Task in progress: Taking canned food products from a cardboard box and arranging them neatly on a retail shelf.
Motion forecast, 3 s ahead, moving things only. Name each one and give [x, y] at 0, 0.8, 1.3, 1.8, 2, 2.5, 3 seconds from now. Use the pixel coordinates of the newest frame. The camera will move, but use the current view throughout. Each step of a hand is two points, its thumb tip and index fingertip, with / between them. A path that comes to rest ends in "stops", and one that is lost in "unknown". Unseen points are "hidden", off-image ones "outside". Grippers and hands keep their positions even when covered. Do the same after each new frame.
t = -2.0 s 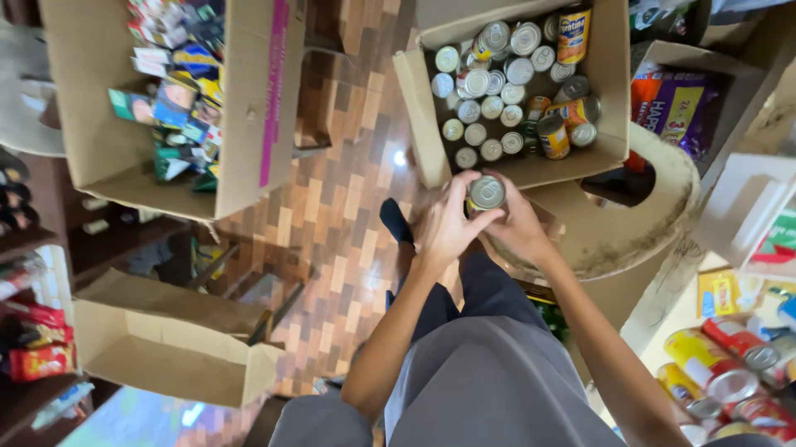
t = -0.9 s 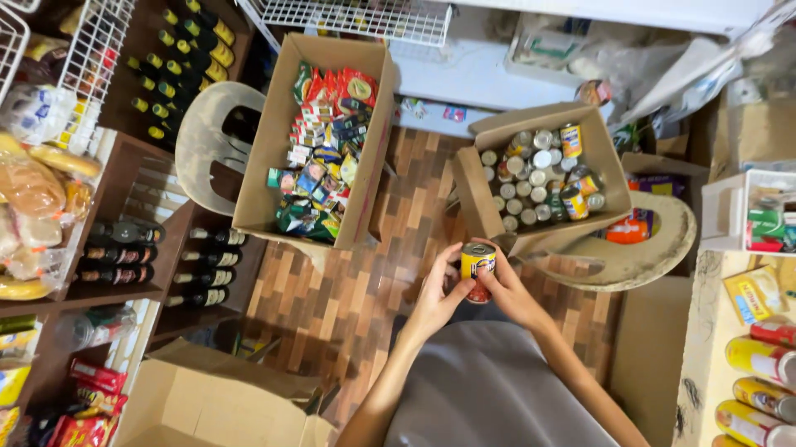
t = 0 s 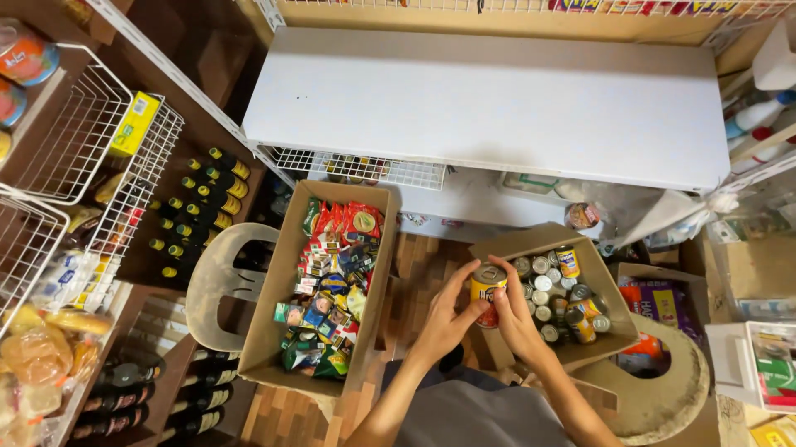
yellow and red Argentina can: [489, 296] [592, 4] outside outside outside outside outside
left hand: [487, 302]/[476, 264] [581, 24]/outside outside outside outside outside outside
right hand: [496, 287]/[492, 260] [600, 24]/outside outside outside outside outside outside

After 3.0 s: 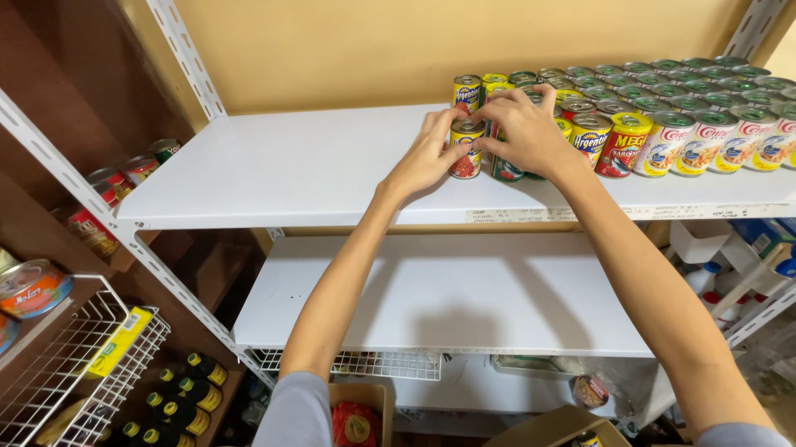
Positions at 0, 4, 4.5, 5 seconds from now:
left hand: [467, 138]/[464, 113] outside outside outside

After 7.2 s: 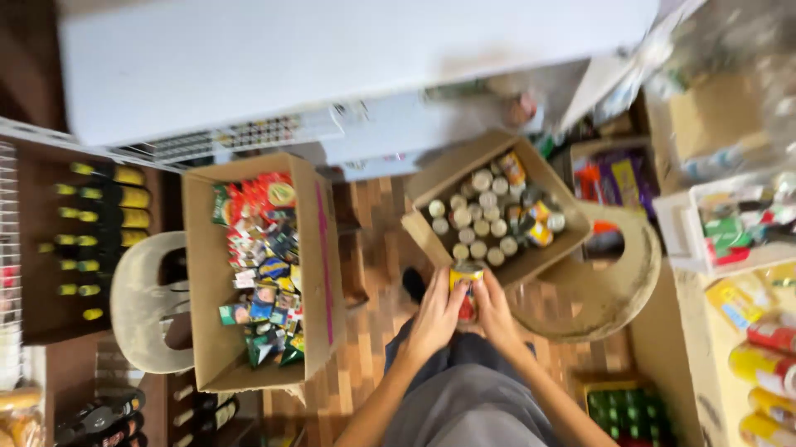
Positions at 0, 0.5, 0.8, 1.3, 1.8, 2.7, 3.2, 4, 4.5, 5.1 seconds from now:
yellow and red Argentina can: [466, 292] [441, 307] [409, 264] hidden hidden outside outside outside outside outside
left hand: [461, 282]/[459, 265] [430, 303]/[428, 275] [394, 252]/[402, 208] outside unknown
right hand: [475, 282]/[469, 271] [459, 284]/[455, 257] [440, 243]/[432, 202] outside unknown

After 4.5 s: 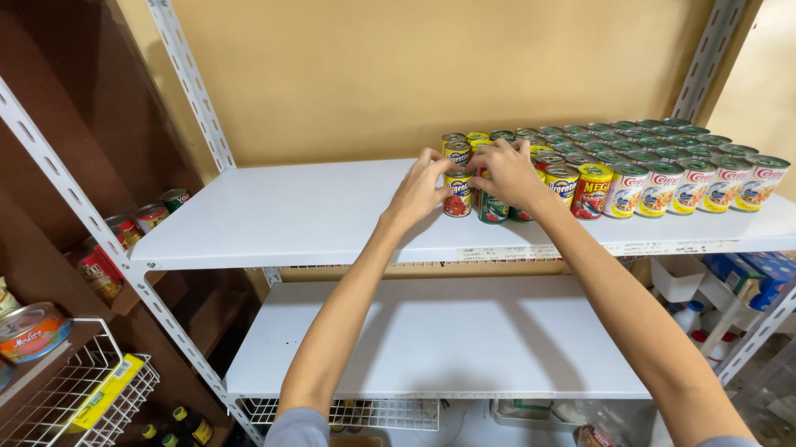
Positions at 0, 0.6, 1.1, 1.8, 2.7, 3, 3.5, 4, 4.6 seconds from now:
yellow and red Argentina can: [458, 192] [455, 182] [456, 188] [458, 191] [455, 163] stops
left hand: [449, 190]/[454, 161] [446, 184]/[454, 162] [443, 186]/[458, 162] [451, 199]/[459, 166] [485, 214]/[467, 158] [502, 217]/[458, 162] [504, 212]/[476, 169] [506, 205]/[482, 158] [530, 298]/[534, 278]
right hand: [467, 186]/[470, 175] [460, 138]/[467, 165] [462, 148]/[466, 162] [461, 177]/[468, 170] [491, 211]/[490, 155] [496, 207]/[499, 153] [497, 205]/[502, 154] [499, 198]/[506, 149] [545, 308]/[550, 283]

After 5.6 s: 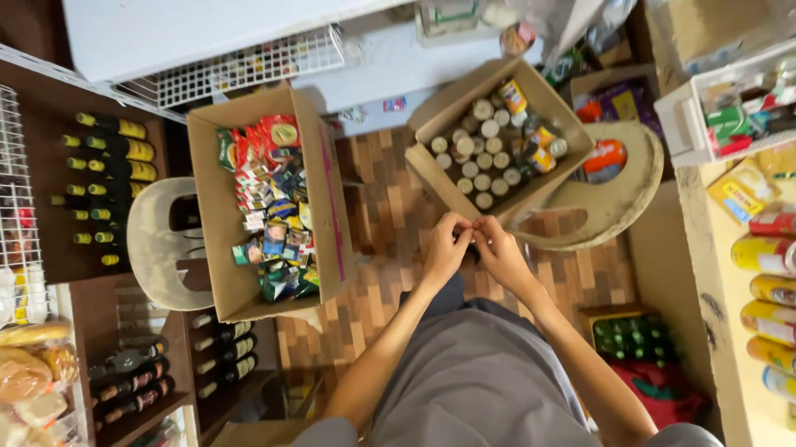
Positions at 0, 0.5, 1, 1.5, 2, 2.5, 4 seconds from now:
left hand: [470, 226]/[468, 225] [479, 237]/[475, 234] [478, 197]/[475, 193] [468, 218]/[469, 212] [474, 216]/[472, 190] [471, 217]/[472, 193] [484, 208]/[480, 189]
right hand: [476, 232]/[474, 226] [483, 238]/[482, 232] [480, 196]/[480, 195] [481, 225]/[483, 215] [484, 212]/[486, 188] [485, 212]/[478, 189] [497, 197]/[485, 192]

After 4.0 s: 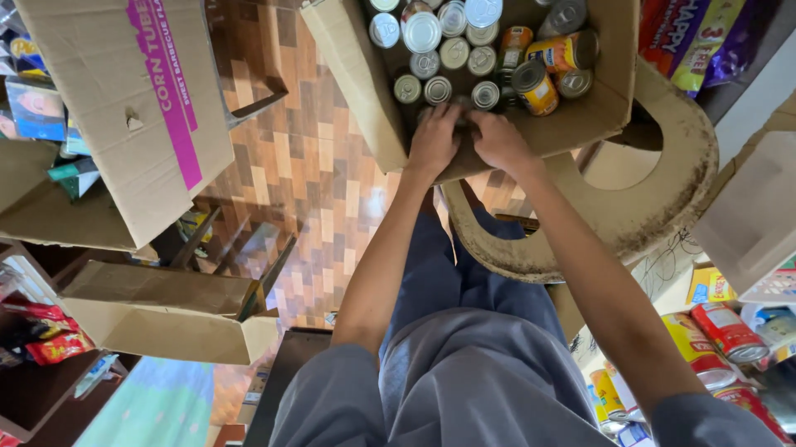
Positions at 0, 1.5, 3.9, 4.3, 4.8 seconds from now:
small silver-topped can: [461, 112] [429, 92] stops
small red-orange can: [485, 96] [474, 84] [480, 50] stops
green-labelled can with dark lid: hidden hidden hidden [532, 14] [506, 48]
left hand: [453, 137]/[457, 106] [479, 127]/[475, 108] [462, 16]/outside [419, 72]/[408, 23] [407, 59]/[410, 25]
right hand: [475, 132]/[464, 114] [469, 102]/[483, 71] [534, 22]/outside [528, 24]/outside [501, 58]/[528, 28]

